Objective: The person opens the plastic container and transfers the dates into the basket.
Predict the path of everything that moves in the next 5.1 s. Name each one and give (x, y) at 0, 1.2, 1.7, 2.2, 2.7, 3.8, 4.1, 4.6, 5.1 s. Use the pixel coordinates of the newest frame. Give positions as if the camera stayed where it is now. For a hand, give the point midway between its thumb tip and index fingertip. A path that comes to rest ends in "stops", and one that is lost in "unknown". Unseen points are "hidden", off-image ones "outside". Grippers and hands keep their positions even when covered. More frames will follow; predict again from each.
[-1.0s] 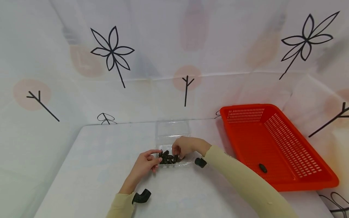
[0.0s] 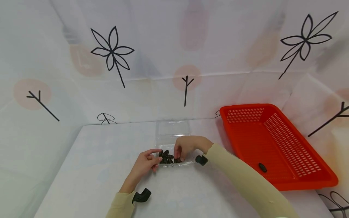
dark brown date: (179, 160) (188, 143) (207, 134) (234, 131) (247, 138) (255, 148) stops
right hand: (184, 161) (192, 144) (212, 135) (238, 132) (252, 138) (240, 135) (230, 136) (211, 140) (195, 141)

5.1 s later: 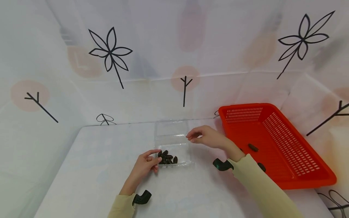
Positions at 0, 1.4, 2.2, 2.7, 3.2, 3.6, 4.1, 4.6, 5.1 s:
dark brown date: (175, 160) (175, 160) (175, 160) (173, 159) (172, 155) (177, 149) (185, 142) (211, 132) (235, 132)
right hand: (194, 141) (176, 152) (181, 160) (179, 158) (179, 153) (183, 148) (191, 139) (218, 132) (243, 133)

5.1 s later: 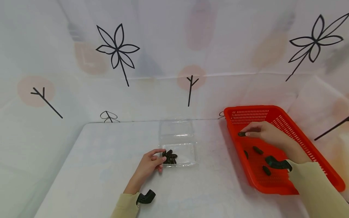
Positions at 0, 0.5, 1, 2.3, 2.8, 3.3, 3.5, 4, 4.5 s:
dark brown date: (242, 134) (252, 141) (252, 156) stops
right hand: (249, 135) (260, 140) (260, 140) (231, 137) (213, 144) (199, 146) (194, 147) (184, 146) (177, 147)

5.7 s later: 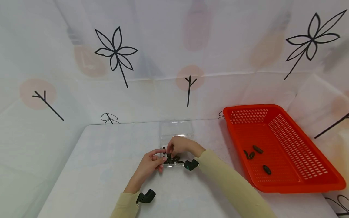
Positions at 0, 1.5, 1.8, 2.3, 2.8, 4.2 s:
dark brown date: (170, 156) (179, 146) (181, 143) (188, 138) (203, 134) (247, 137)
right hand: (175, 157) (183, 147) (186, 143) (193, 138) (208, 134) (252, 137)

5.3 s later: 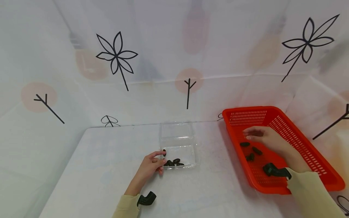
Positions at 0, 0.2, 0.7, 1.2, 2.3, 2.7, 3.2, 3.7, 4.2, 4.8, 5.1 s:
right hand: (250, 136) (248, 134) (238, 135) (222, 139) (193, 151) (184, 155) (181, 156) (182, 161) stops

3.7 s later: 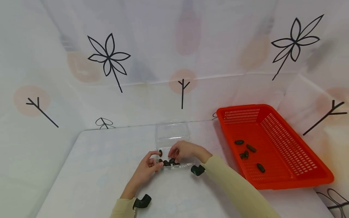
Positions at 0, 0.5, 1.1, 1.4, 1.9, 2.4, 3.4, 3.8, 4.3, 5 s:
dark brown date: (172, 160) (172, 162) (172, 161) (171, 160) (171, 156) (180, 148) (228, 137) (240, 138) (244, 142) hidden
right hand: (177, 161) (177, 163) (176, 162) (176, 161) (176, 156) (184, 148) (233, 138) (245, 139) (249, 142) (250, 142)

